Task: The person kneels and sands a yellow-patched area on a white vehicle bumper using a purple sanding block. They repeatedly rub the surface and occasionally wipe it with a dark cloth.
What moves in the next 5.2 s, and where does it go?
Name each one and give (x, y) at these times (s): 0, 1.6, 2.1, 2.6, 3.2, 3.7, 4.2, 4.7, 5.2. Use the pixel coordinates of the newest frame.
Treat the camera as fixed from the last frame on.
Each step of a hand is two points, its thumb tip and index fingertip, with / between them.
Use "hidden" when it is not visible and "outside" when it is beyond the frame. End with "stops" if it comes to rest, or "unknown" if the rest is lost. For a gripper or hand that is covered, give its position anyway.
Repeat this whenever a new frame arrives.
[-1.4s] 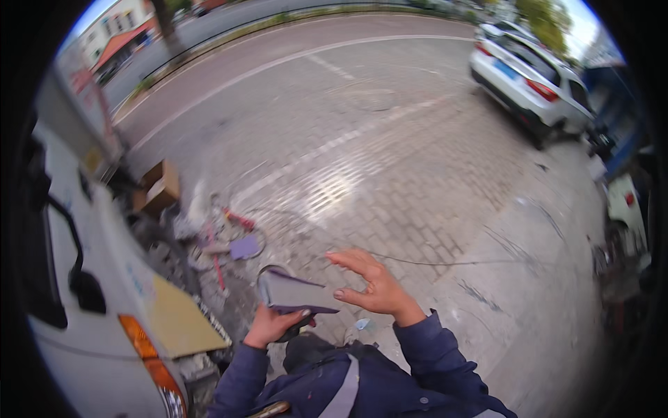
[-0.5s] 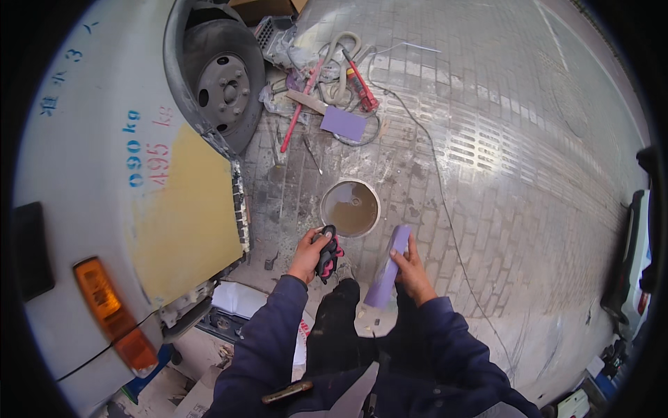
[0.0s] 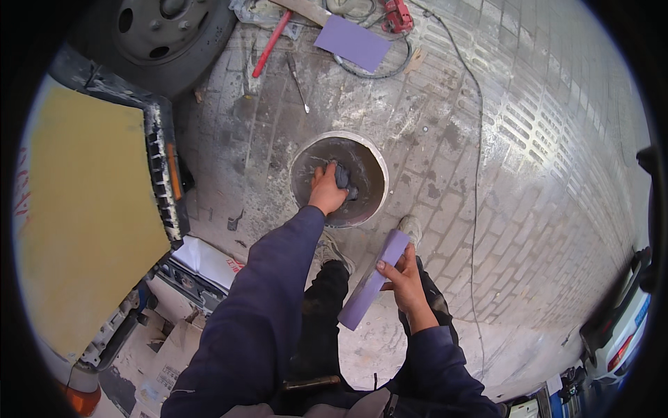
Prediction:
purple sanding block: (374, 279) (66, 265) (38, 241) (60, 279) (57, 236) (53, 262) (57, 293) (52, 229) (65, 300)
right hand: (379, 264)/(392, 238) (60, 269)/(53, 232) (27, 238)/(33, 214) (43, 258)/(41, 230) (47, 233)/(50, 204) (36, 245)/(39, 220) (40, 270)/(39, 249) (43, 222)/(49, 214) (43, 272)/(41, 240)

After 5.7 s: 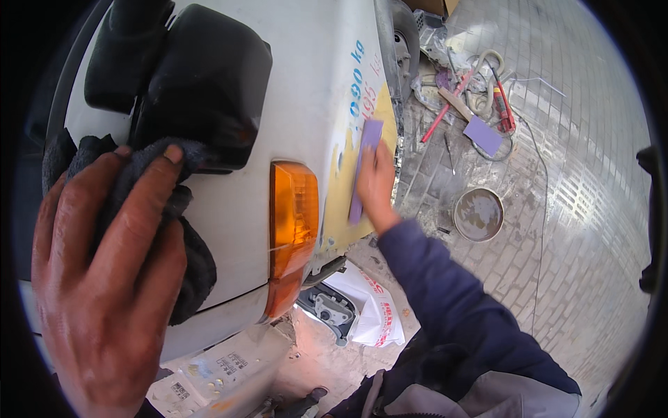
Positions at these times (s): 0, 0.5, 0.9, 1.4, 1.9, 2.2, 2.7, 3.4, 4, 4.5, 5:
purple sanding block: (364, 169) (362, 165) (350, 186) (365, 151) (345, 178) (355, 154) (351, 177) (351, 189) (352, 133) (348, 198) (343, 188)
left hand: (142, 243)/(148, 227) (146, 244)/(150, 228) (137, 251)/(137, 231) (142, 249)/(142, 231) (140, 246)/(139, 228) (141, 243)/(142, 225) (145, 250)/(144, 235) (147, 253)/(145, 239) stops
right hand: (366, 154)/(368, 145) (364, 149)/(370, 136) (361, 154)/(368, 141) (358, 145)/(361, 139) (351, 147)/(360, 132) (355, 137)/(361, 124) (353, 146)/(359, 130) (353, 147)/(360, 134) (353, 127)/(361, 109) (348, 158)/(358, 139) (342, 160)/(351, 139)

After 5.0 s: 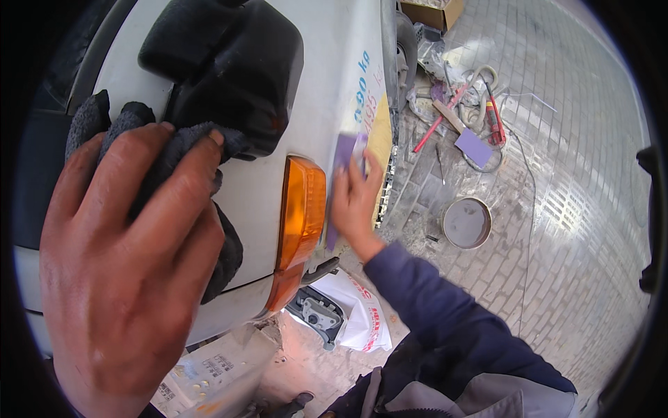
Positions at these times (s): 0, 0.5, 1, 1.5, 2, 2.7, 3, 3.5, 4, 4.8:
purple sanding block: (342, 189) (352, 146) (341, 191) (339, 225) (343, 210) (339, 215) (357, 152) (369, 174) (365, 190) (357, 202)
dark gray cloth: (175, 184) (178, 183) (177, 182) (176, 182) (175, 182) (174, 181) (173, 182) (170, 185) (171, 197) (174, 227)
left hand: (168, 232)/(173, 208) (174, 228)/(178, 210) (171, 228)/(177, 211) (168, 230)/(180, 209) (168, 223)/(178, 205) (168, 224)/(177, 209) (169, 223)/(176, 207) (163, 224)/(172, 208) (162, 225)/(176, 210) (184, 264)/(190, 251)
right hand: (343, 162)/(352, 143) (346, 152)/(356, 132) (338, 176)/(345, 155) (332, 203)/(340, 183) (334, 189)/(341, 168) (331, 197)/(340, 175) (350, 145)/(360, 128) (365, 166)/(373, 158) (365, 181)/(371, 171) (362, 191)/(361, 190)

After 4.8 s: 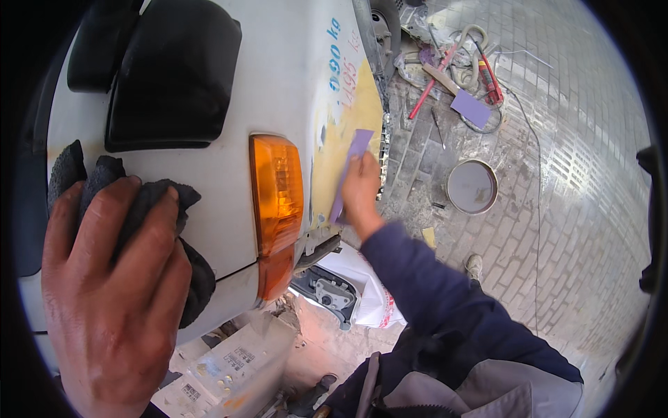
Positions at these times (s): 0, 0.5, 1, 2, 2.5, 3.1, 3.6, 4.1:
purple sanding block: (350, 176) (332, 200) (344, 188) (340, 191) (333, 218) (353, 164) (353, 169) (343, 203)
dark gray cloth: (141, 230) (140, 227) (141, 225) (135, 213) (135, 206) stops
left hand: (157, 265)/(157, 251) (162, 268)/(162, 255) (169, 270)/(164, 259) (167, 266)/(171, 247) (172, 253)/(174, 232) (184, 258)/(185, 236) (178, 251)/(180, 230) (167, 255)/(173, 235)
right hand: (354, 164)/(353, 162) (340, 178)/(353, 162) (349, 165)/(356, 153) (341, 176)/(352, 160) (332, 201)/(344, 176) (351, 154)/(353, 147) (355, 161)/(355, 153) (351, 191)/(355, 187)

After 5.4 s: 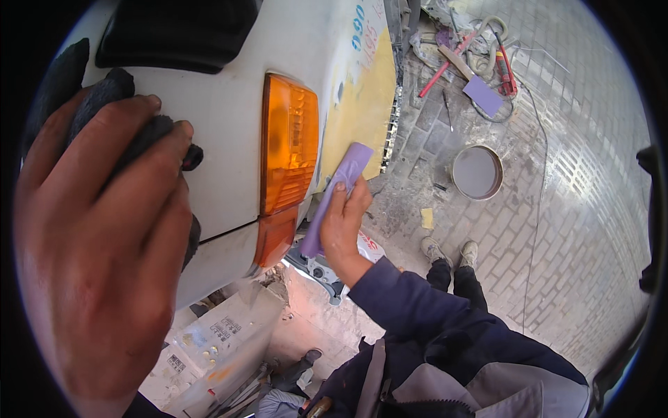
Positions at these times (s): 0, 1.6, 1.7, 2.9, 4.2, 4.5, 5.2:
purple sanding block: (336, 199) (344, 181) (347, 182) (345, 157) (350, 182) (363, 151) (373, 169)
dark gray cloth: (117, 141) (204, 202) (215, 195) hidden (283, 173) stops
left hand: (146, 209)/(156, 179) (162, 189)/(161, 168) (164, 191)/(161, 169) (254, 187)/(268, 180) (271, 177)/(273, 180) (271, 178)/(273, 177) (261, 181)/(269, 170)
right hand: (353, 175)/(366, 164) (337, 178)/(360, 146) (338, 181)/(362, 143) (344, 163)/(332, 166) (347, 181)/(336, 190) (365, 155)/(337, 172) (365, 177)/(342, 180)

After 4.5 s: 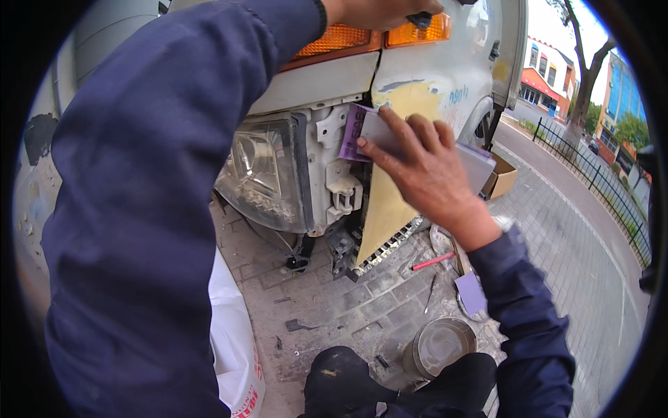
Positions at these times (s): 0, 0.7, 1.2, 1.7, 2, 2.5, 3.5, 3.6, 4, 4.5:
purple sanding block: (415, 149) (426, 149) (429, 134) (427, 138) (439, 119) (419, 176) (379, 197) (386, 142) (374, 180) (388, 142)
right hand: (404, 171)/(373, 151) (406, 163)/(378, 152) (410, 155)/(380, 143) (412, 155)/(383, 138) (420, 144)/(389, 126) (400, 189)/(378, 173) (366, 200)/(377, 173) (373, 167)/(383, 139) (362, 193)/(375, 165) (370, 156)/(389, 126)

